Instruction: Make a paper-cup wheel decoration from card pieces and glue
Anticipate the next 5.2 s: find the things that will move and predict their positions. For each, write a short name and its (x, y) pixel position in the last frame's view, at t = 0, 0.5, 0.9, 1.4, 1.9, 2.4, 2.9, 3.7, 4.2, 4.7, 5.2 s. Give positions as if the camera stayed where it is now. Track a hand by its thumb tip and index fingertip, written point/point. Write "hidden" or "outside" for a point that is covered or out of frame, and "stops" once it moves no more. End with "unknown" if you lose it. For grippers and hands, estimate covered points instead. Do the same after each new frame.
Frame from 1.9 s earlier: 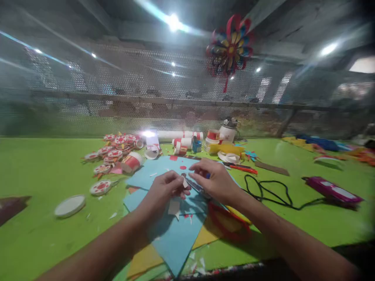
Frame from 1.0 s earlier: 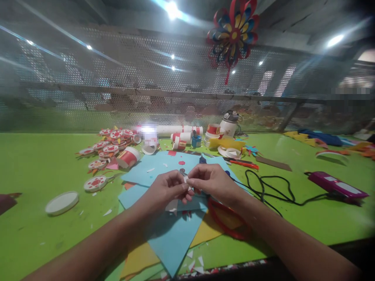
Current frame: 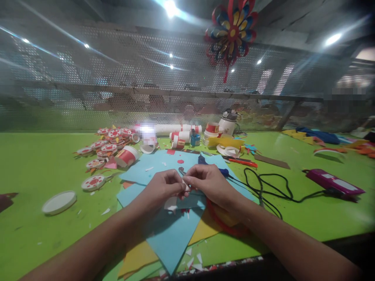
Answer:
small red and white paper strip: (186, 186) (184, 177) (186, 183) (181, 189) (184, 175) (185, 177) (185, 176) (184, 176) (179, 178) (178, 183) (178, 188)
left hand: (189, 188)/(182, 188) (189, 184)/(180, 183) (192, 191)/(189, 185) (182, 188)/(184, 184) (188, 174)/(185, 182) (187, 175)/(185, 183) (184, 173)/(185, 182) (185, 176)/(183, 182) (182, 170)/(180, 179) (173, 161)/(186, 173) (178, 162)/(193, 175)
right hand: (183, 178)/(186, 183) (192, 165)/(194, 172) (184, 174)/(187, 180) (185, 168)/(190, 180) (182, 173)/(191, 184) (186, 174)/(194, 185) (185, 176)/(191, 183) (186, 177)/(193, 182) (189, 177)/(187, 175) (187, 180)/(186, 178) (174, 197)/(182, 195)

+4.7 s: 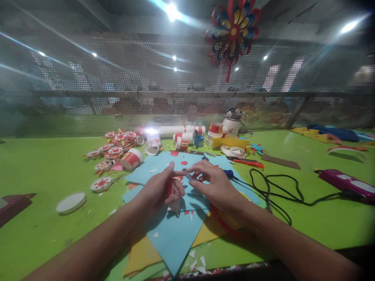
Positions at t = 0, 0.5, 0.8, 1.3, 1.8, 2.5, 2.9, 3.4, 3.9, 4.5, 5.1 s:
small red and white paper strip: (181, 184) (180, 189) (180, 192) (181, 192) (183, 182) (186, 177) (186, 181) (194, 169) (187, 183) (196, 170) (195, 180)
left hand: (175, 163)/(189, 174) (180, 164)/(196, 177) (181, 164)/(192, 173) (181, 165)/(193, 175) (181, 166)/(194, 176) (189, 173)/(195, 189) (191, 177)/(194, 193) (194, 184)/(194, 192) (195, 191)/(194, 203) (190, 175)/(189, 187) (164, 152)/(162, 149)
right hand: (189, 181)/(189, 179) (177, 199)/(184, 196) (184, 192)/(188, 199) (187, 194)/(187, 200) (183, 182)/(185, 190) (189, 179)/(188, 185) (189, 185)/(187, 187) (194, 172)/(193, 171) (190, 185)/(188, 186) (197, 167)/(202, 170) (197, 176)/(196, 179)

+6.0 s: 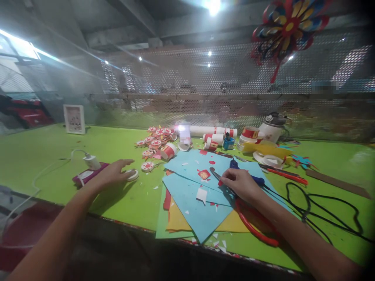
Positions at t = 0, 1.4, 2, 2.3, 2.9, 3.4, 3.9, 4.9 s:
white paper-cup base disc: (132, 175) (209, 173) (212, 173) (212, 173) (215, 177) (216, 178) (216, 179) (212, 186)
small red and white paper strip: (221, 183) (221, 174) (218, 178) (221, 177) (222, 171) (220, 174) (222, 171) (215, 176)
small red paper strip: hidden hidden hidden (215, 176) (217, 178) (219, 181) (219, 183) (215, 189)
left hand: (137, 171)/(134, 162) (206, 166)/(214, 164) (208, 171)/(216, 166) (207, 170)/(213, 167) (209, 174)/(214, 168) (210, 175)/(217, 166) (208, 176)/(220, 170) (214, 185)/(222, 180)
right hand: (222, 178)/(223, 183) (225, 169)/(227, 173) (221, 175)/(216, 175) (222, 172)/(219, 170) (227, 169)/(224, 169) (225, 174)/(219, 173) (229, 171)/(224, 170) (220, 175)/(216, 172)

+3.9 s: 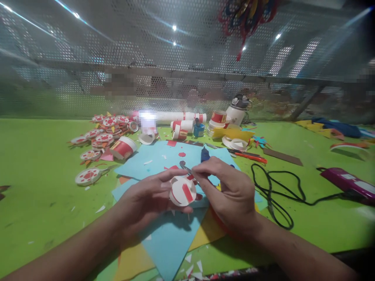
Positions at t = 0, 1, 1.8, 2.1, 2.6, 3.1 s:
white paper-cup base disc: (182, 191) (179, 198) (179, 212) (179, 214) (174, 198) (166, 192)
small red and white paper strip: (190, 177) (182, 183) (180, 191) (180, 190) (170, 177) (165, 174)
small red paper strip: (187, 193) (184, 199) (183, 214) (183, 216) (177, 198) (170, 194)
left hand: (172, 185)/(188, 172) (182, 195)/(192, 183) (188, 204)/(197, 209) (189, 199)/(196, 210) (180, 184)/(185, 185) (178, 180)/(175, 195)
right hand: (199, 175)/(193, 176) (189, 181)/(182, 178) (181, 191)/(172, 191) (182, 189)/(173, 187) (212, 161)/(211, 164) (227, 167)/(225, 164)

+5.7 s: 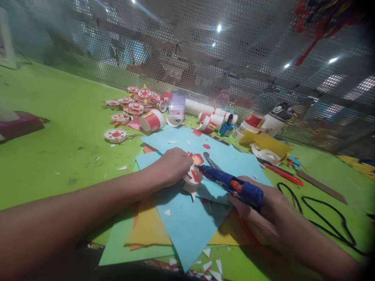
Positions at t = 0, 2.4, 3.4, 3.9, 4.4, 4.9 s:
white paper-cup base disc: (192, 176) hidden (202, 191) stops
blue hot glue gun: (233, 186) (240, 167) (248, 168) stops
small red and white paper strip: (193, 165) hidden (211, 177) (208, 178) stops
small red paper strip: (195, 176) hidden (206, 193) (205, 193) (205, 194) (203, 195)
right hand: (232, 199)/(241, 208) (249, 168)/(245, 158) (217, 176)/(220, 184) (214, 177)/(216, 185) stops

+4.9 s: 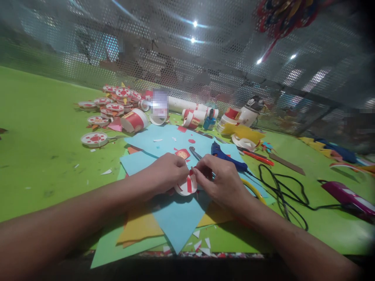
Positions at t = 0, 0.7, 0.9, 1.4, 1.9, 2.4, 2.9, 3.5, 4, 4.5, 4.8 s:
white paper-cup base disc: (186, 183) (186, 184) (186, 183) (185, 184) (186, 184) (187, 177) (198, 163) (197, 153) (184, 156) (185, 154) (183, 152)
blue hot glue gun: (226, 158) (226, 158) (226, 158) (226, 158) (226, 158) (226, 158) (226, 158) (226, 158) (226, 158) (225, 154) (246, 134)
small red and white paper strip: (191, 172) (191, 172) (191, 172) (191, 173) (190, 175) (194, 170) (207, 159) (210, 147) (192, 148) stops
small red paper strip: (189, 186) (189, 186) (189, 185) (189, 185) (189, 186) (192, 180) (204, 167) (202, 158) (188, 163) (188, 160) (186, 159)
left hand: (190, 175)/(186, 179) (188, 174)/(187, 180) (189, 174)/(188, 180) (188, 175)/(186, 181) (189, 173)/(187, 179) (195, 161)/(193, 179) (199, 160)/(204, 149) (201, 158)/(202, 142) (192, 160)/(194, 149) (190, 156)/(191, 147) (189, 155)/(189, 148)
right hand: (197, 170)/(199, 177) (196, 171)/(196, 177) (196, 172)/(195, 178) (195, 173)/(195, 179) (193, 174)/(193, 179) (197, 172)/(196, 178) (208, 162)/(207, 167) (224, 142)/(221, 149) (230, 152)/(227, 151) (232, 164)/(224, 159) (240, 147)/(233, 140)

